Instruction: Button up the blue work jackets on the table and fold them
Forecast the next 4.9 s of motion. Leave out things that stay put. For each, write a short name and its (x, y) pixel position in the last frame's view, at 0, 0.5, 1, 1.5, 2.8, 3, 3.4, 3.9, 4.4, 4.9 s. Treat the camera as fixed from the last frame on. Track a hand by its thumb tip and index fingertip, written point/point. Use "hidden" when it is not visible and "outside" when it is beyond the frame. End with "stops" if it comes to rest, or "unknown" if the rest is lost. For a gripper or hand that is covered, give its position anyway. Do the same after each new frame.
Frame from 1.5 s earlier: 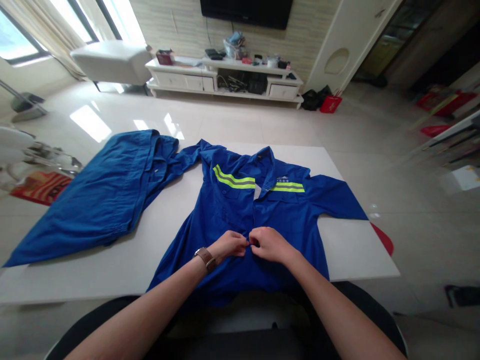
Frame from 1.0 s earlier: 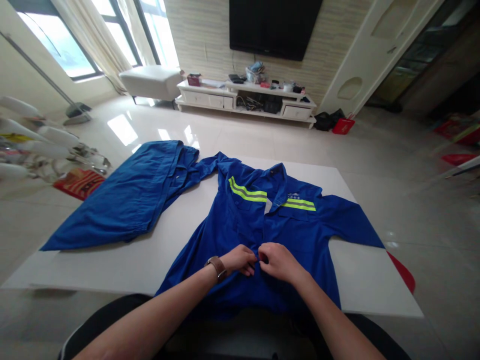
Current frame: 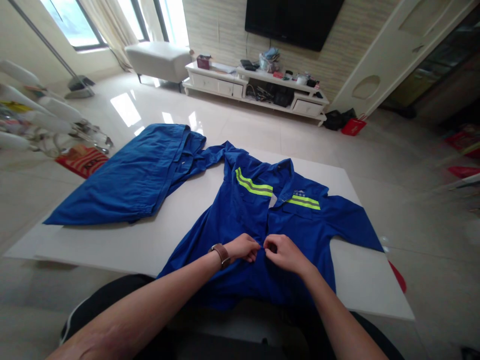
blue work jacket with reflective stripes: (265, 227) (266, 226) (266, 227) (266, 227) (260, 235) (261, 236) (260, 237) (263, 240) stops
left hand: (264, 248)/(258, 253) (265, 247)/(258, 253) (262, 249)/(259, 253) (265, 254)/(259, 252) (232, 223)/(236, 217) (248, 236)/(252, 235) (251, 235)/(253, 233) (259, 238)/(261, 240) (260, 235)/(263, 237) (267, 233)/(263, 235)
right hand: (269, 250)/(265, 252) (269, 252)/(265, 252) (270, 253)/(266, 252) (266, 246)/(267, 250) (269, 237)/(265, 231) (272, 236)/(262, 222) (273, 238)/(262, 228) (270, 233)/(265, 235) (267, 230)/(269, 227) (267, 237)/(268, 239)

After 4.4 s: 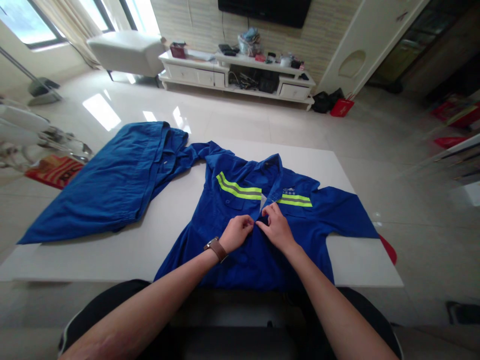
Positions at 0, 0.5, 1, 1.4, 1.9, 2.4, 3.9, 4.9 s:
blue work jacket with reflective stripes: (255, 233) (255, 233) (254, 234) (255, 234) (255, 234) (255, 234) (257, 247) (259, 249)
right hand: (258, 221)/(260, 218) (259, 228)/(259, 230) (258, 226)/(258, 229) (259, 228)/(257, 228) (259, 224)/(259, 228) (260, 225)/(260, 228) (267, 219)/(264, 215) (270, 219)/(264, 217)

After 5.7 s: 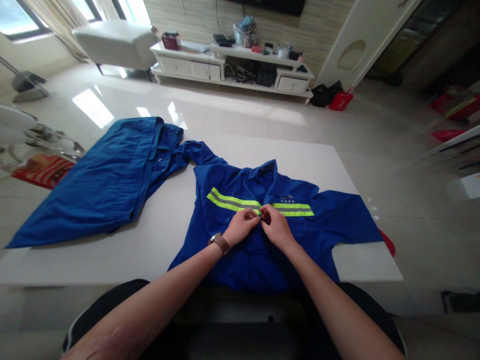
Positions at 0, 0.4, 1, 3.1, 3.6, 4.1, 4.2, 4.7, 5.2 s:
blue work jacket with reflective stripes: (257, 246) (258, 247) (258, 247) (249, 257) stops
left hand: (261, 219)/(258, 221) (260, 219)/(258, 218) (259, 220)/(253, 218) (244, 185)/(240, 186) unknown
right hand: (262, 221)/(258, 214) (261, 220)/(258, 215) (263, 217)/(259, 214) (288, 194)/(288, 193) (295, 191)/(291, 189) (296, 191)/(292, 196) (297, 191)/(295, 194) (305, 196)/(303, 190) (301, 195)/(298, 195)

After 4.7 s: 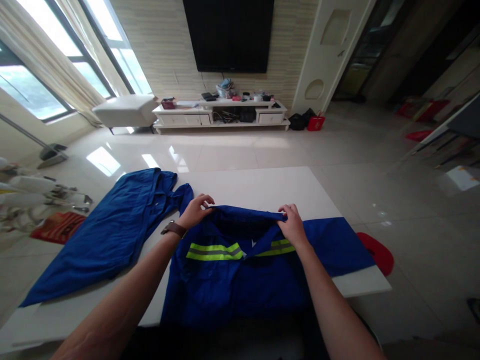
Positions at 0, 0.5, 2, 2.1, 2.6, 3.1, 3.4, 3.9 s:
blue work jacket with reflective stripes: (239, 284) (238, 286) (240, 283) (240, 283) (243, 282) (247, 248) (247, 234) (246, 234)
left hand: (215, 209)/(215, 206) (213, 213)/(215, 211) (230, 223)/(233, 221) (229, 219)/(232, 216) (229, 227)/(231, 215) (230, 198)/(231, 189) (229, 187)/(228, 178) (188, 279)/(182, 277)
right hand: (278, 219)/(276, 213) (276, 218)/(274, 218) (263, 236)/(262, 224) (261, 233)/(263, 223) (259, 237)/(261, 224) (254, 206)/(254, 196) (254, 191)/(253, 183) (274, 209)/(272, 207)

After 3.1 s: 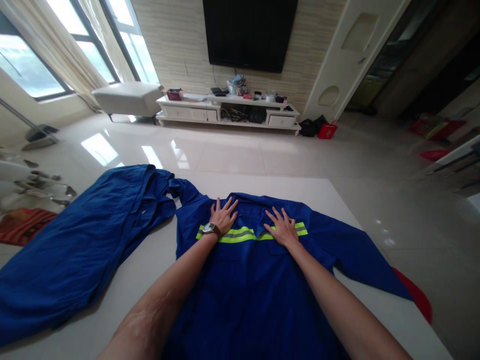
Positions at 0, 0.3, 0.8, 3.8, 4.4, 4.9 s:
blue work jacket with reflective stripes: (253, 278) (253, 258) (255, 263) hidden (259, 285) (262, 286)
left hand: (237, 212)/(238, 200) (237, 197)/(236, 186) (172, 333)/(165, 325) (154, 302)/(143, 289) stops
right hand: (265, 224)/(266, 211) (265, 205)/(265, 194) (293, 234)/(290, 230) unknown

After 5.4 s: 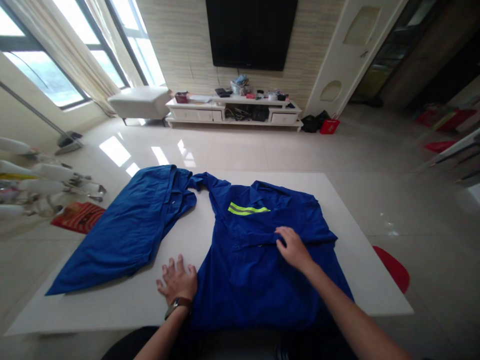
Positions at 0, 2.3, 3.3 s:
right hand: (278, 241)/(273, 233) (281, 267)/(274, 259) (280, 268)/(272, 255)

